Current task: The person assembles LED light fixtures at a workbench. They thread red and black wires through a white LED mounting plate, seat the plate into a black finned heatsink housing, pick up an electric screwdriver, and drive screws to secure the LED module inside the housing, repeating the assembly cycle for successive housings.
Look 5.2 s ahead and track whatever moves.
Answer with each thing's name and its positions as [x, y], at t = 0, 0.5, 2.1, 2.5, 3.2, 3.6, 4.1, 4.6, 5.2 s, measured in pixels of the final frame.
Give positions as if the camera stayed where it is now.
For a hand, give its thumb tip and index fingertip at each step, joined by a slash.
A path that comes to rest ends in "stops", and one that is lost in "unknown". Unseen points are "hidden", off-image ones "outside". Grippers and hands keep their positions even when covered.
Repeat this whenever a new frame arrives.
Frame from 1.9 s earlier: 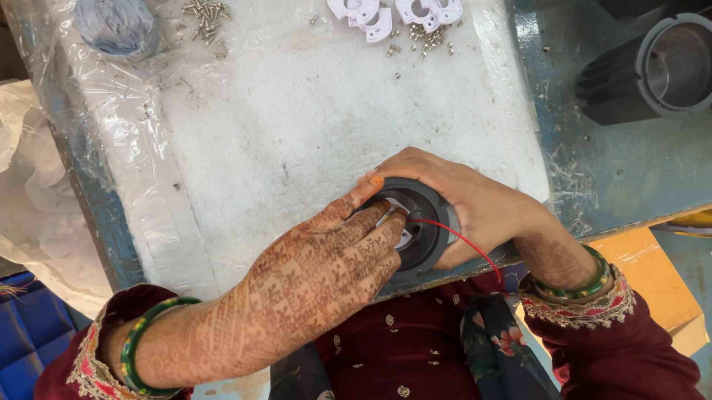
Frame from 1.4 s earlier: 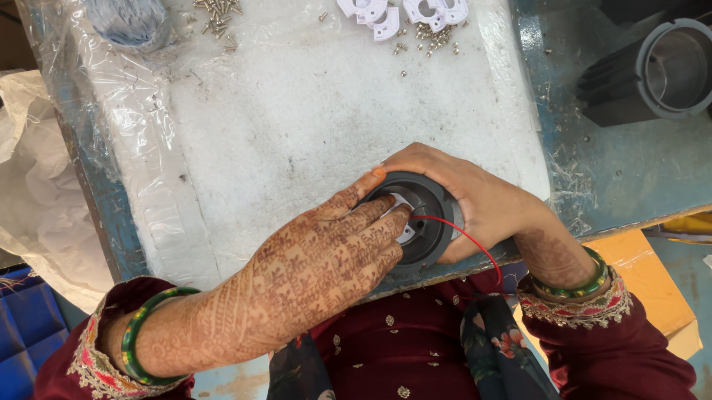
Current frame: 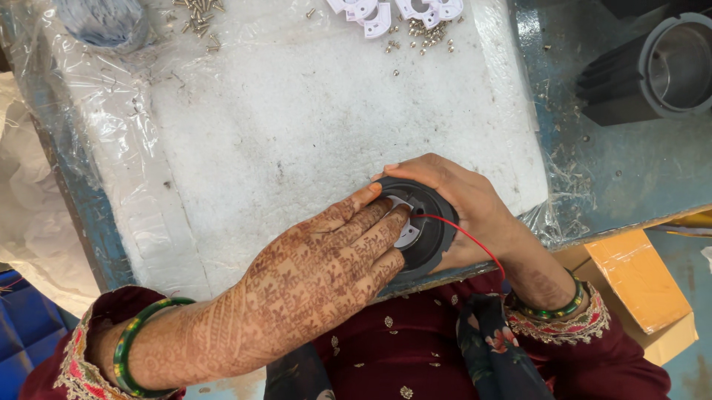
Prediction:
green electric screwdriver: hidden hidden hidden outside outside outside outside [628, 16] [594, 211]
white LED mounting plate: [403, 222] [401, 220] [406, 201] [401, 205] [403, 213] [406, 214] [405, 214] [410, 211] [415, 208]
left hand: [370, 285]/[388, 254] [368, 285]/[392, 249] [379, 240]/[403, 225] [371, 248]/[400, 225] [376, 262]/[389, 241] [377, 262]/[388, 243] [376, 263]/[391, 241] [378, 257]/[404, 231] [385, 251]/[402, 234]
right hand: [400, 264]/[390, 171] [403, 264]/[391, 167] outside outside outside outside outside outside outside

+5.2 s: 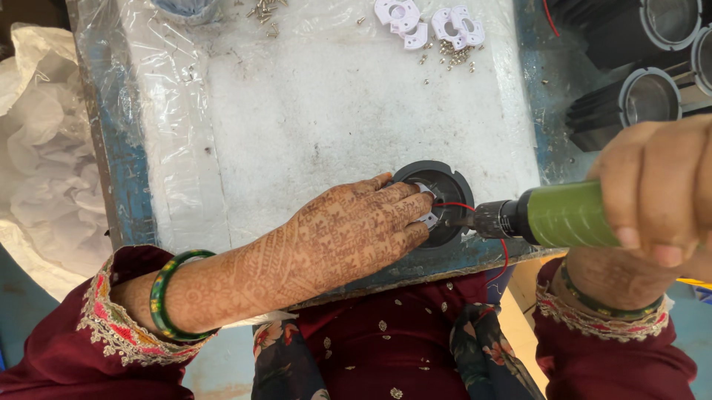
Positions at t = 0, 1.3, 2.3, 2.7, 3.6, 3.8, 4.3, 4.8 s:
black finned heatsink housing: [429, 204] [429, 204] [422, 207] [415, 214] stops
green electric screwdriver: [584, 214] [556, 226] [617, 39] [587, 9] outside outside outside [598, 6]
white LED mounting plate: [425, 207] [427, 197] [423, 199] [407, 210] stops
left hand: [394, 245]/[411, 231] [407, 248]/[417, 235] [386, 252]/[393, 240] [385, 255]/[395, 219] [381, 103]/[398, 69] [381, 98]/[396, 68] [381, 99]/[398, 70] [386, 96]/[395, 75]
right hand: [704, 228]/[710, 241] [603, 265]/[664, 266] outside/[638, 38] outside/[606, 2] outside outside outside outside

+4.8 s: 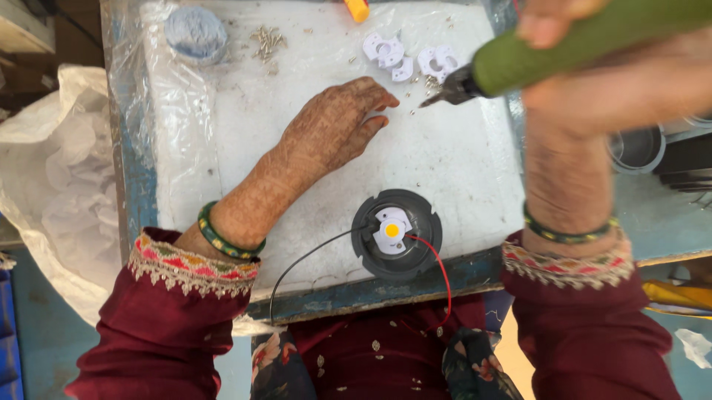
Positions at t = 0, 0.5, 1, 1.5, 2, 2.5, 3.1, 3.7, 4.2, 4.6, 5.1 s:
green electric screwdriver: [562, 47] [565, 186] [566, 219] [580, 209] [580, 199] [579, 206] [574, 205] [552, 205] [547, 201] [531, 198] [520, 191]
left hand: [382, 124]/[390, 105] [391, 185]/[407, 157] [413, 207]/[418, 191] [407, 205]/[428, 184] [402, 204]/[434, 185] [398, 230]/[430, 202] [404, 230]/[434, 205] [398, 225]/[417, 188] [398, 222]/[418, 193] [397, 225]/[421, 190] [409, 189]/[430, 189]
right hand: outside/[606, 1] [702, 195]/[656, 185] [697, 229]/[690, 243] [670, 212]/[691, 232] [668, 200]/[686, 223] [668, 215]/[678, 231] [675, 216]/[679, 233] [668, 215]/[661, 226] [665, 206]/[666, 212] [631, 200]/[615, 204] [606, 176]/[596, 174]

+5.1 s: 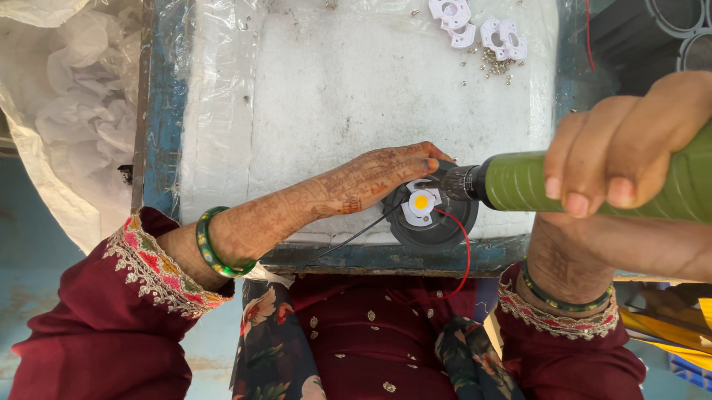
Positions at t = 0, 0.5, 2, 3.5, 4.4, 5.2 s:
black finned heatsink housing: [431, 206] [484, 206] [441, 207] [427, 204] [427, 204] [415, 204]
green electric screwdriver: [562, 182] [639, 157] [571, 244] outside hidden hidden
white LED mounting plate: [421, 203] [469, 202] [427, 204] [418, 203] [418, 203] [406, 201]
red and black wires: [468, 244] [468, 244] [468, 244] [468, 244] [429, 206] [465, 222]
left hand: [439, 164]/[452, 171] [454, 174]/[476, 147] [437, 186]/[457, 168] [369, 162]/[384, 138] [387, 228]/[385, 204] [414, 208]/[406, 178]
right hand: [661, 178]/[645, 177] outside [612, 260]/[636, 257] outside [506, 143]/[506, 118] [381, 250]/[424, 140]

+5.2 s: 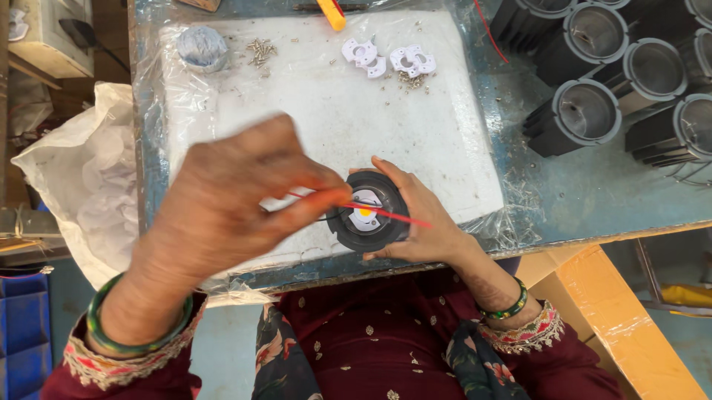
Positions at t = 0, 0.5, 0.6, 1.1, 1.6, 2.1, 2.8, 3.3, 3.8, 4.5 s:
black finned heatsink housing: [368, 211] [371, 214] [372, 213] [370, 212] [372, 213] [375, 213] [385, 219] [382, 229] [379, 227] [385, 221]
red and black wires: [350, 204] [381, 188] [380, 194] [330, 199] [352, 207] [360, 217] [383, 253] [387, 259] [386, 264] [384, 271]
left hand: [336, 208]/[329, 187] [369, 204]/[359, 186] [368, 207]/[363, 187] [326, 204]/[321, 197] [324, 222]/[342, 206] [336, 228]/[353, 213] [396, 207]/[392, 193] [385, 234]/[393, 207] [374, 236]/[380, 213] [387, 230]/[391, 205]
right hand: [366, 263]/[375, 157] [372, 262]/[378, 170] [371, 264]/[380, 167] [368, 261]/[381, 160] [372, 260]/[383, 163] [375, 260]/[387, 165] [384, 254]/[392, 192] [382, 258]/[398, 169] [375, 264]/[391, 170] [370, 259]/[411, 158]

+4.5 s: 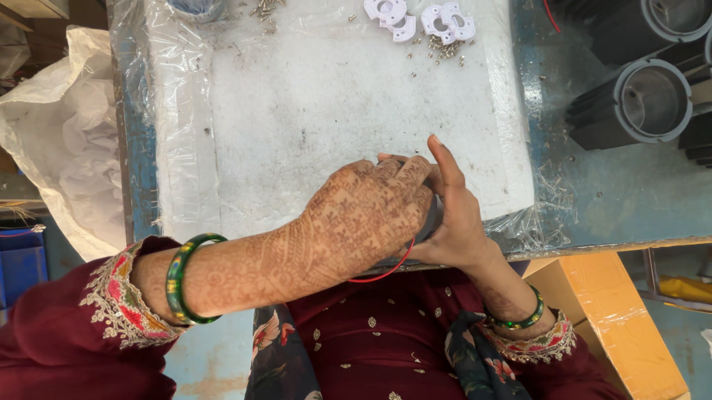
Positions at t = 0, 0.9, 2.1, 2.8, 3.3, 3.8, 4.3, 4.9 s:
black finned heatsink housing: [403, 216] [417, 185] [409, 182] [410, 185] [416, 185] [411, 179] [434, 212] [438, 239]
white LED mounting plate: hidden hidden [408, 179] [412, 185] [418, 186] [409, 183] [441, 220] [434, 238]
red and black wires: [395, 267] [393, 235] [447, 200] [536, 227] [449, 217] [506, 225] [465, 282] hidden
left hand: [400, 220]/[406, 192] [420, 191]/[427, 181] [390, 234]/[434, 139] [383, 238]/[439, 134] [406, 244]/[448, 136] [398, 244]/[448, 129] [415, 280]/[482, 175] [422, 298]/[488, 189]
right hand: [378, 247]/[435, 142] [403, 224]/[434, 105] [453, 201]/[456, 197] [648, 259]/[648, 257] [441, 231]/[448, 223] [561, 258]/[560, 249] [573, 254]/[569, 231] [474, 259]/[463, 251]

